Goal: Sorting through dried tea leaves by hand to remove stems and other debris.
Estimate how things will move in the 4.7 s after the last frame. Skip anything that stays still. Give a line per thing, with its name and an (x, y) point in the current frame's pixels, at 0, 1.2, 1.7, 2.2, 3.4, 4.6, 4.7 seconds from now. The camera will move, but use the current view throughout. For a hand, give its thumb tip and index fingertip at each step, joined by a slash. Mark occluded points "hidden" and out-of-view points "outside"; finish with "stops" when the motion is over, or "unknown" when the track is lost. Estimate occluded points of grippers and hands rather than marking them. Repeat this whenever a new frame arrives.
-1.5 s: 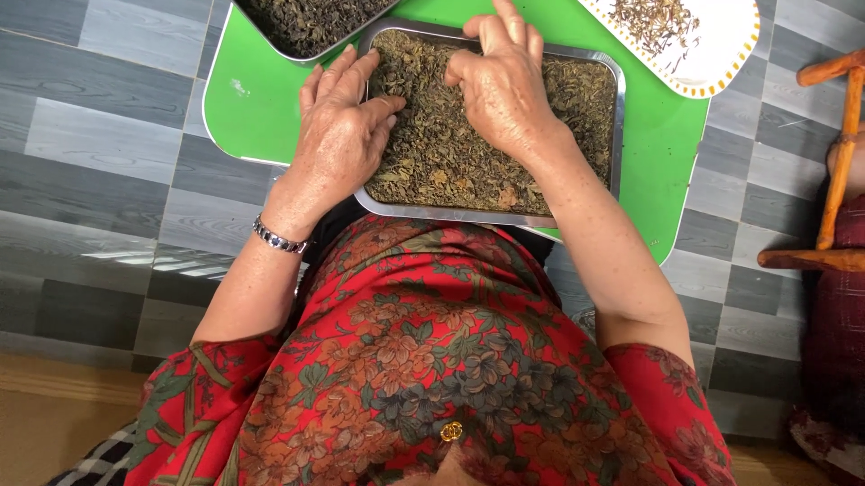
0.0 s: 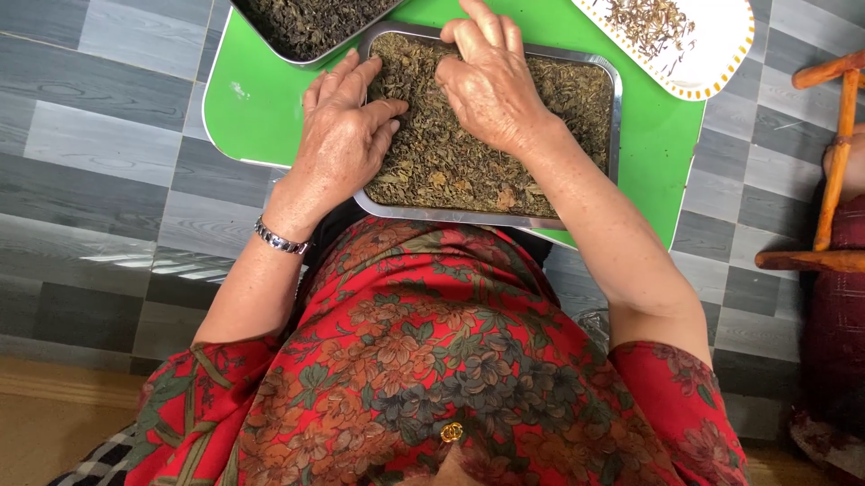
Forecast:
left hand: (392, 125)/(405, 109) (391, 129)/(403, 110) (393, 131)/(404, 111) (394, 136)/(405, 118) (417, 132)/(412, 93) (420, 134)/(418, 103) (421, 135)/(419, 106)
right hand: (454, 79)/(456, 90) (439, 77)/(447, 92) (452, 18)/(446, 20) unknown

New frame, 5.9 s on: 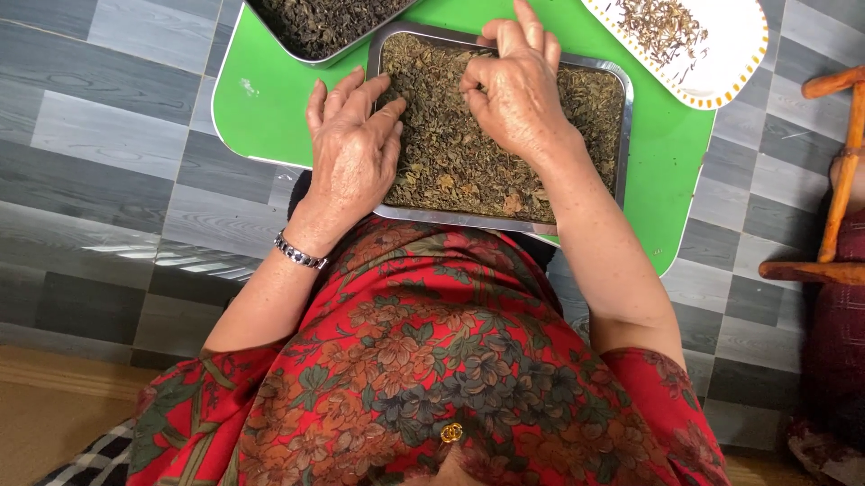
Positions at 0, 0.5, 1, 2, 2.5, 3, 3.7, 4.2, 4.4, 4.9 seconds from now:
left hand: (398, 124)/(404, 102) (416, 137)/(414, 110) (416, 137)/(421, 122) (410, 138)/(413, 120) (412, 139)/(413, 123) (412, 138)/(413, 122) (411, 139)/(412, 124) (439, 106)/(425, 81) (452, 97)/(441, 81) (447, 84)/(435, 82)
right hand: (471, 96)/(472, 99) (487, 95)/(456, 117) (479, 105)/(411, 75) (455, 85)/(425, 87) (430, 84)/(433, 84) (425, 82)/(431, 89) (427, 73)/(439, 92) (444, 83)/(441, 84) (447, 90)/(442, 87) (455, 91)/(439, 80)

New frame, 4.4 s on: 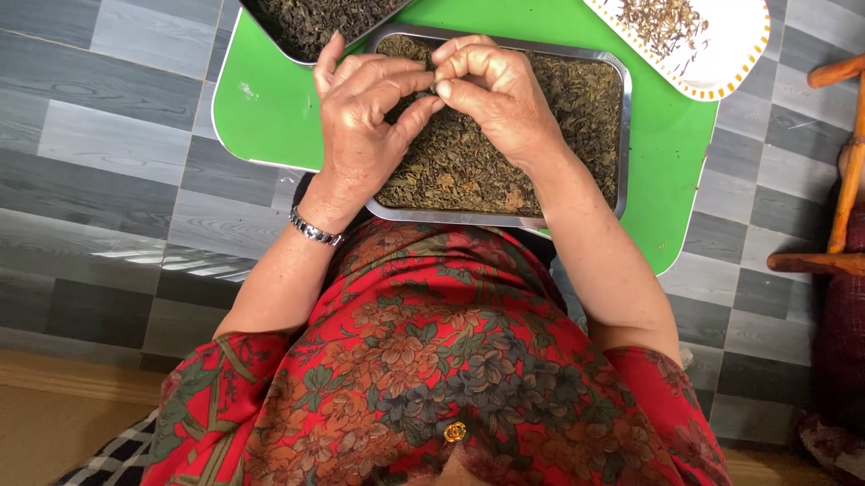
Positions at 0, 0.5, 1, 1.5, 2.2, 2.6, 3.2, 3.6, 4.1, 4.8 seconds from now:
small dark curled tea leaf: hidden hidden hidden hidden hidden hidden hidden (462, 98) (450, 131) (451, 141)
left hand: (445, 97)/(433, 81) (439, 83)/(428, 82) (397, 73)/(388, 82) (381, 71)/(381, 83) (427, 138)/(435, 127) (416, 116)/(420, 103) (432, 136)/(421, 128) (453, 97)/(457, 100) (438, 95)/(472, 103) (412, 75)/(473, 94)
right hand: (440, 90)/(435, 87) (449, 90)/(432, 80) (444, 126)/(442, 123) (437, 136)/(441, 134) (463, 167)/(446, 166) (471, 171)/(453, 166) (469, 169)/(456, 165) (483, 148)/(484, 138) (501, 139)/(501, 132) (468, 139)/(457, 126)

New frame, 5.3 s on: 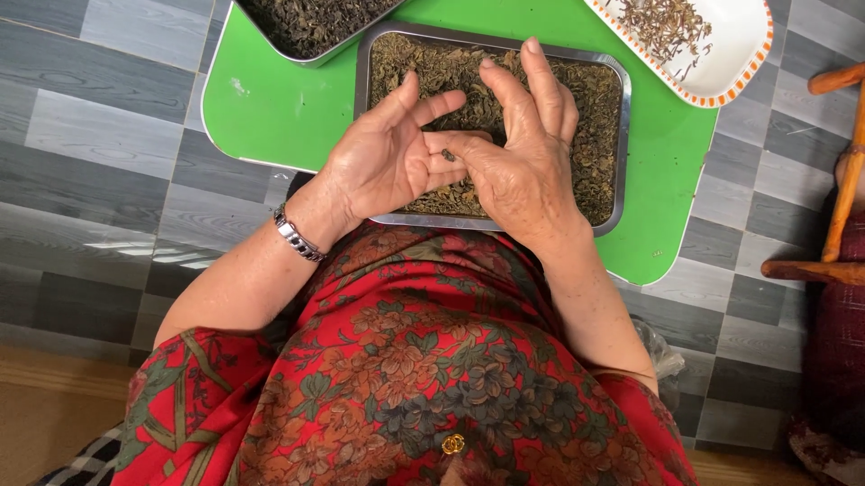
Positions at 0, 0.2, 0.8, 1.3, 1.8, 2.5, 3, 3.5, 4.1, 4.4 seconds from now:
left hand: (409, 75)/(469, 98) (409, 77)/(472, 98) (459, 124)/(480, 89) (473, 124)/(467, 112) outside/(251, 14) (296, 58)/(312, 67) stops
right hand: (445, 134)/(437, 134) (468, 135)/(444, 140) (488, 126)/(483, 124) (483, 119)/(468, 109) (440, 94)/(407, 73) (451, 94)/(433, 114) (431, 70)/(420, 72) (432, 88)/(432, 94) (415, 85)/(414, 81) (426, 67)/(436, 91)

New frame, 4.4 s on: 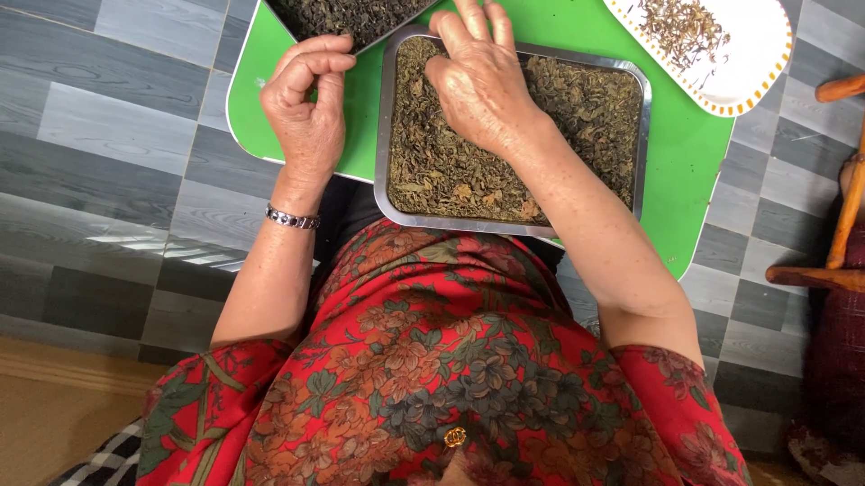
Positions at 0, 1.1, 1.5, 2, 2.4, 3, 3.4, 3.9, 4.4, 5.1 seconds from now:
left hand: (333, 57)/(350, 67) (478, 119)/(481, 93) (373, 54)/(369, 38) (395, 90)/(394, 77) (432, 122)/(433, 111) (443, 118)/(444, 112) (397, 160)/(395, 159) (398, 230)/(367, 237) (397, 213)/(381, 217) (359, 204)/(359, 203)
right hand: (451, 70)/(461, 94) (475, 114)/(469, 115) (458, 131)/(462, 129) (441, 138)/(452, 155) (477, 130)/(473, 126) (514, 149)/(505, 145) (552, 164)/(547, 158) (573, 173)/(569, 166) (584, 185)/(578, 178) (597, 186)/(592, 181)

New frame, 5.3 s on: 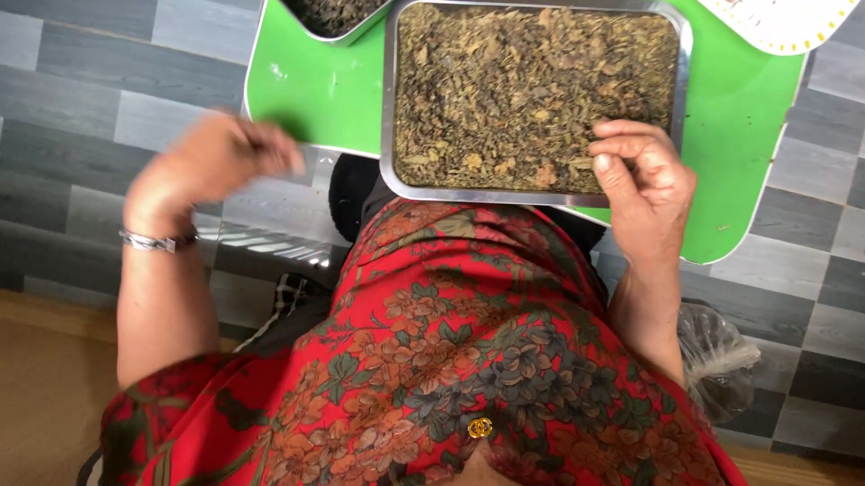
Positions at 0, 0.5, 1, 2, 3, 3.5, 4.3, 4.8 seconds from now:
left hand: (296, 162)/(302, 170) outside/(272, 25) (408, 111)/(396, 77) (401, 82)/(413, 52) (413, 133)/(420, 117) (405, 128)/(415, 116) (397, 129)/(396, 100) (394, 126)/(399, 107)
right hand: (599, 151)/(596, 149) (602, 162)/(600, 157) (512, 167)/(530, 125) (472, 179)/(490, 124) (460, 70)/(435, 75) (452, 72)/(446, 70) (465, 87)/(424, 79) (430, 78)/(449, 63)

